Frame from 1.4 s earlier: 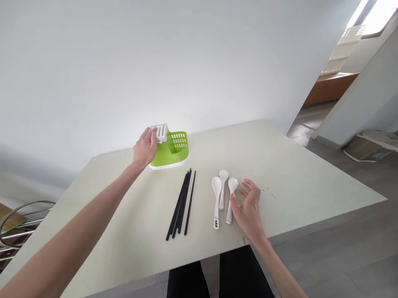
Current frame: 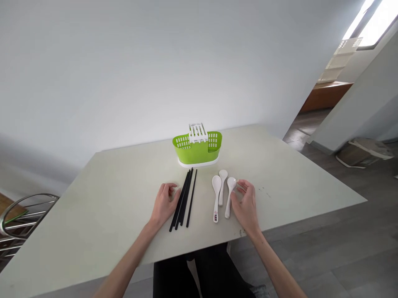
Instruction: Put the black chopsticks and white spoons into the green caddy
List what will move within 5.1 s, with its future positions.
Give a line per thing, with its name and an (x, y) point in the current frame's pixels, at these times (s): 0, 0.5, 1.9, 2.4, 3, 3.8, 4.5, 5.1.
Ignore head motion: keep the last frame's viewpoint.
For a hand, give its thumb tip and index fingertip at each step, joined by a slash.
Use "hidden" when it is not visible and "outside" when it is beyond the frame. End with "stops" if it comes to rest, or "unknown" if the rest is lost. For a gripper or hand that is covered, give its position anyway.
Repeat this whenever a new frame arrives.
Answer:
pair of black chopsticks: (180, 201) (176, 199) (136, 186) (149, 186) (160, 189) (181, 195) (175, 124) (183, 131)
left hand: (179, 189)/(178, 187) (177, 194)/(175, 191) (150, 188)/(149, 188) (156, 192)/(157, 190) (169, 194)/(170, 194) (178, 187)/(181, 192) (178, 121)/(175, 123) (187, 134)/(185, 138)
right hand: (233, 191)/(239, 182) (233, 190)/(239, 183) (232, 192)/(239, 184) (233, 191)/(239, 185) (224, 197)/(222, 189) (206, 216)/(198, 224) (249, 187)/(246, 190) (247, 186)/(246, 191)

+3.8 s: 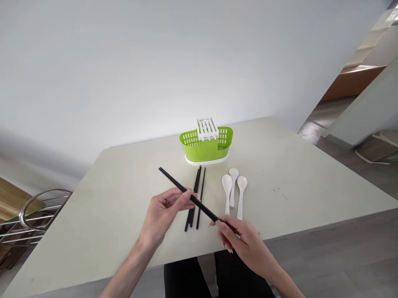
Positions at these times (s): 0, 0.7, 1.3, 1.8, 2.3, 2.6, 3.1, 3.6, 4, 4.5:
pair of black chopsticks: (192, 197) (182, 119) (191, 127) stops
pair of black chopsticks: (193, 199) (193, 199) (193, 199) (193, 199) (193, 199) (193, 199) (193, 199) (182, 200) (171, 181) (156, 155)
left hand: (189, 191)/(191, 195) (185, 115)/(182, 117) (195, 130)/(193, 134) (192, 125)/(191, 126) (192, 125)/(190, 125) (176, 121)/(173, 121) (194, 181)/(188, 182) (189, 188)/(184, 190) (166, 190)/(169, 193) (161, 157)/(158, 156)
right hand: (220, 221)/(210, 228) (264, 188)/(259, 190) (262, 186)/(259, 191) (261, 187)/(258, 191) (261, 187)/(257, 191) (261, 187)/(258, 191) (261, 188)/(259, 192) (261, 189)/(260, 192) stops

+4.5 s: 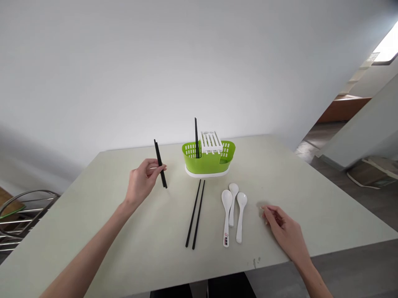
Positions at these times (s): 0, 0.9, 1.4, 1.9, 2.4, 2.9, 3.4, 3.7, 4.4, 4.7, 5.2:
pair of black chopsticks: (160, 164) (155, 123) (189, 133) (192, 136) stops
pair of black chopsticks: (196, 214) (196, 214) (196, 214) (196, 214) (196, 214) (196, 214) (196, 214) (196, 212) (174, 170) (169, 169) (203, 194)
left hand: (164, 166)/(161, 165) (165, 127)/(159, 128) (191, 136)/(187, 133) (197, 139)/(191, 138) (192, 138)/(186, 139) (194, 138)/(189, 138) (186, 170)/(181, 173) (202, 200)/(197, 197) (177, 169)/(174, 170) (173, 167)/(169, 168) (201, 190)/(202, 191)
right hand: (265, 210)/(263, 212) (264, 208)/(260, 210) (267, 206)/(261, 209) (267, 204)/(260, 208) (265, 205)/(260, 209) (265, 205)/(260, 209) (266, 206)/(261, 210) (265, 206)/(261, 210) (265, 208)/(262, 211) (267, 208)/(262, 211) (226, 219)/(216, 229)

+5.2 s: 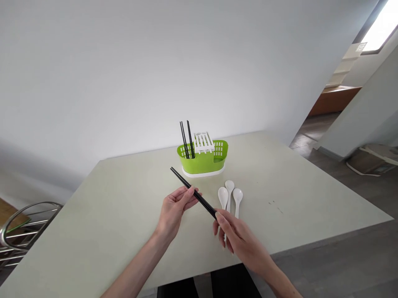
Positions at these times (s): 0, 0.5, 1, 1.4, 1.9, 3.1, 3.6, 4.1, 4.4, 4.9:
pair of black chopsticks: (195, 193) (194, 199) (193, 200) (180, 179) (166, 137) (176, 140) stops
white soup spoon: (238, 204) (238, 204) (238, 204) (238, 204) (238, 204) (238, 204) (238, 204) (240, 210) (247, 208) (221, 227)
left hand: (194, 189)/(196, 190) (190, 192)/(195, 193) (188, 193)/(192, 197) (170, 169)/(172, 171) (164, 130)/(161, 133) (161, 154)/(157, 156) (152, 179)/(151, 179) (154, 180)/(154, 183) (153, 180)/(154, 183) (207, 214)/(213, 208)
right hand: (218, 215)/(211, 225) (219, 219)/(211, 223) (218, 222)/(211, 224) (229, 217)/(223, 203) (260, 206)/(257, 200) (259, 206)/(255, 206) (250, 199)/(250, 197) (240, 201)/(244, 188) (247, 199)/(249, 189) (215, 217)/(206, 209)

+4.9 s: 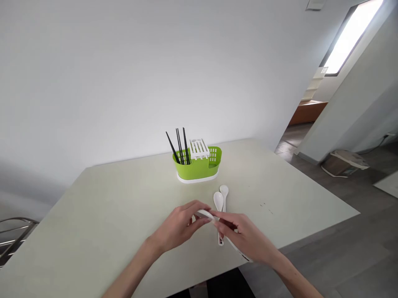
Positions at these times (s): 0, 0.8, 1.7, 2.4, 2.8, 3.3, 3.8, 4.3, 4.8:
white soup spoon: (222, 230) (169, 151) (176, 158) (171, 157) stops
white soup spoon: (224, 198) (224, 198) (224, 198) (224, 198) (224, 198) (234, 202) (189, 147) (180, 160) (178, 163)
left hand: (207, 219)/(212, 213) (152, 153)/(158, 150) (168, 158)/(177, 156) (146, 193)/(146, 193) (147, 198)/(149, 198) (147, 200)/(149, 200) (146, 202)/(149, 201) (146, 204)/(150, 203) (147, 204)/(151, 203)
right hand: (216, 221)/(206, 214) (252, 200)/(247, 199) (253, 200)/(248, 201) (245, 199)/(242, 198) (223, 186)/(228, 183) (225, 190)/(228, 184) (193, 141)/(189, 128) (182, 164)/(173, 160) (183, 170)/(173, 168)

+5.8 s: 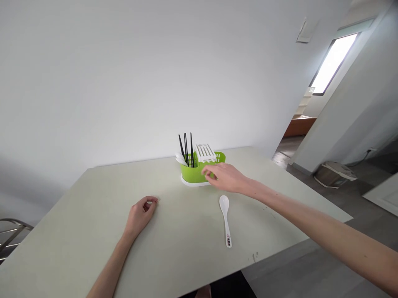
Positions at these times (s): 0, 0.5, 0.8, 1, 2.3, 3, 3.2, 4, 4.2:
green utensil caddy: (201, 167) (201, 167) (201, 167) (201, 167) (201, 167) (201, 167) (202, 166) (214, 161) (222, 159)
white spoon with printed handle: (226, 219) (225, 219) (217, 211) (202, 174) (188, 164) stops
right hand: (209, 178)/(204, 177) (223, 202)/(223, 200) (212, 193)/(213, 195) (206, 157)/(206, 160) (189, 163)/(187, 165) (199, 169)/(196, 152) (201, 169)/(198, 151) (218, 161)/(215, 147) (228, 158)/(226, 145)

